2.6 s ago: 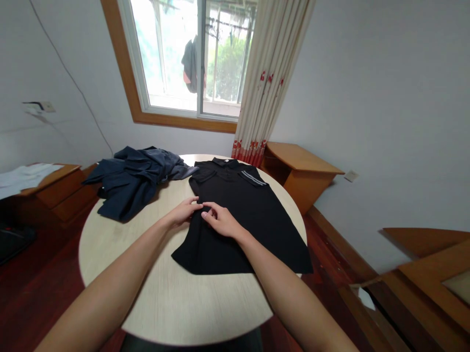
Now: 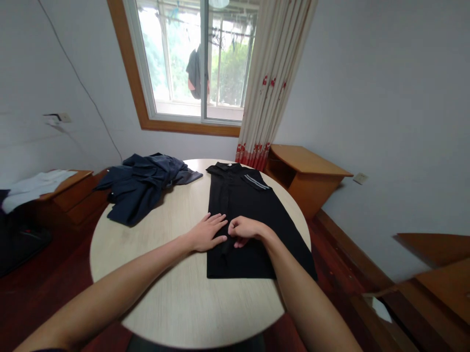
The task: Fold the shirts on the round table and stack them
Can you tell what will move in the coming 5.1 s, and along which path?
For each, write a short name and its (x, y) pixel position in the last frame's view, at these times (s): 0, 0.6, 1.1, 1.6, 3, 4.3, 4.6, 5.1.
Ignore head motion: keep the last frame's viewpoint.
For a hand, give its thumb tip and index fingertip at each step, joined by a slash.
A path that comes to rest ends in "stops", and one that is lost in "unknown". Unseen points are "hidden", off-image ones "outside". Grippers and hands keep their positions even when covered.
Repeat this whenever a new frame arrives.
black polo shirt: (250, 217) (247, 217) (246, 218) (247, 220) (243, 228) (242, 230) (232, 228) (229, 224)
left hand: (227, 238)/(230, 222) (222, 283)/(222, 263) (209, 276)/(208, 279) (224, 247)/(227, 227) (209, 174)/(209, 172) (221, 191)/(217, 185) (219, 186)/(216, 180) (218, 189)/(214, 180)
right hand: (231, 237)/(228, 237) (235, 244)/(231, 240) (235, 251)/(230, 248) (223, 221)/(221, 212) (217, 213)/(215, 205) (217, 212)/(214, 204) (227, 201)/(224, 197) (254, 201)/(253, 195)

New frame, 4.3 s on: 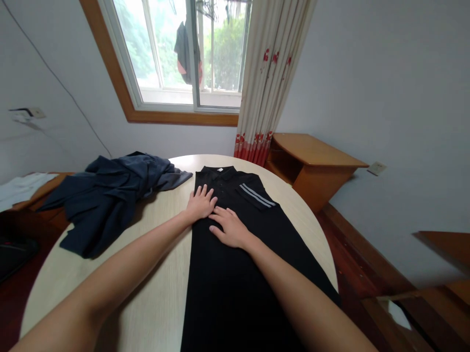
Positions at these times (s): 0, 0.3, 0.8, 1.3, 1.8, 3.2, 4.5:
black polo shirt: (242, 249) (230, 245) (227, 240) (217, 248) (215, 247) (201, 244) (200, 237)
left hand: (215, 198)/(211, 189) (212, 191)/(210, 183) (211, 196)/(207, 183) (201, 243)/(199, 220) (242, 318)/(247, 289) (210, 338)/(224, 335) (194, 334)/(181, 349)
right hand: (210, 229)/(206, 218) (223, 214)/(218, 207) (256, 210)/(255, 201) (254, 223)/(253, 213) (259, 235)/(262, 235) (246, 183)/(242, 185) (217, 186)/(221, 180)

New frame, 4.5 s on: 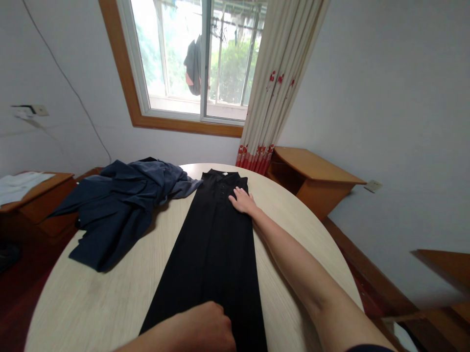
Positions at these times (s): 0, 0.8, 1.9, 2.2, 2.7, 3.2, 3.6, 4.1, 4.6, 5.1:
black polo shirt: (217, 249) (217, 240) (228, 243) (225, 243) (225, 258) (227, 260) (241, 315) (227, 237) (237, 274) (238, 288)
left hand: outside (220, 291)/(228, 290) (224, 262)/(230, 247) (217, 253)/(220, 241) (193, 243)/(203, 236) (189, 288)/(208, 280) outside (201, 226)/(194, 218) (204, 332)/(205, 300) outside/(203, 340)
right hand: (229, 196)/(232, 190) (238, 179)/(235, 178) (237, 188)/(237, 183) (234, 245)/(230, 224) (256, 316)/(238, 283) (269, 298)/(260, 293) outside (258, 233)/(259, 227) (288, 296)/(287, 289) (297, 325)/(299, 314)

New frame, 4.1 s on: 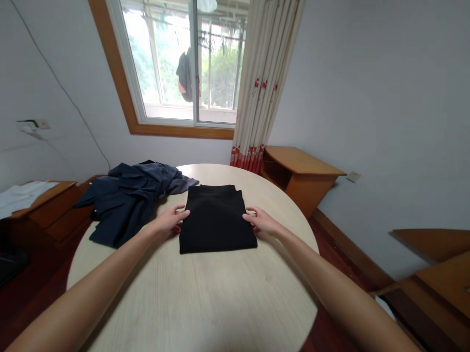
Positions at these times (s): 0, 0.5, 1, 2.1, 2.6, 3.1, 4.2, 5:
black polo shirt: (217, 219) (223, 242) (223, 250) (223, 249) (223, 248) (223, 246) (217, 203) (218, 205)
left hand: (194, 209)/(189, 206) (197, 276)/(199, 262) (197, 293)/(197, 284) (199, 206)/(195, 200) (194, 207)/(193, 201) (207, 217)/(205, 205) (221, 212)/(221, 205) (196, 237)/(199, 217)
right hand: (241, 214)/(243, 210) (261, 255)/(262, 252) (266, 271)/(269, 266) (242, 208)/(239, 200) (241, 205)/(237, 198) (230, 215)/(233, 203) (224, 214)/(221, 205) (253, 217)/(243, 205)

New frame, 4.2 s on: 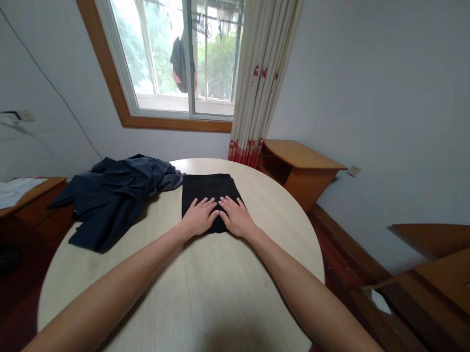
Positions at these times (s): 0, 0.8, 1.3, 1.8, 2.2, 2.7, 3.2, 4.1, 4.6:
black polo shirt: (211, 200) (212, 202) (213, 204) (212, 214) (208, 209) (206, 218) (206, 218) (208, 219) (209, 222)
left hand: (216, 211)/(217, 203) (189, 238)/(192, 216) (180, 230)/(186, 230) (180, 193)/(181, 196) (190, 215)/(188, 199) (180, 239)/(183, 218) (183, 204)/(179, 202) (181, 217)/(173, 211) (180, 230)/(178, 211)
right hand: (219, 212)/(216, 202) (251, 215)/(240, 202) (248, 219)/(243, 223) (246, 193)/(241, 192) (235, 202)/(235, 191) (234, 213)/(236, 203) (231, 211)/(234, 202) (234, 217)/(240, 219) (239, 217)/(239, 214)

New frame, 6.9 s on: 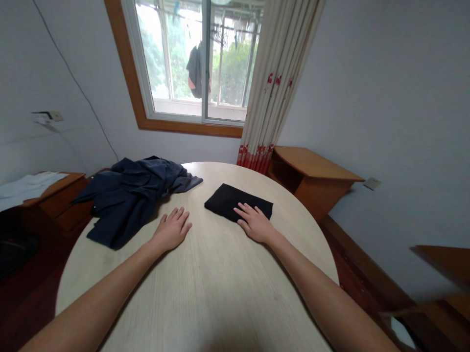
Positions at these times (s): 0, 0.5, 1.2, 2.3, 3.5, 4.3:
black polo shirt: (237, 203) (274, 189) (280, 192) stops
navy blue polo shirt: (125, 199) (125, 199) (125, 199) (180, 235) (192, 280) (208, 270)
left hand: (189, 223)/(189, 214) (189, 223)/(189, 214) (187, 212)/(188, 215) (224, 271)/(233, 267) (196, 224)/(196, 222) (198, 243)/(198, 234)
right hand: (238, 220)/(233, 209) (264, 193)/(267, 188) (243, 211)/(247, 204) (241, 209)/(242, 197) (241, 226)/(236, 216) (266, 201)/(267, 201)

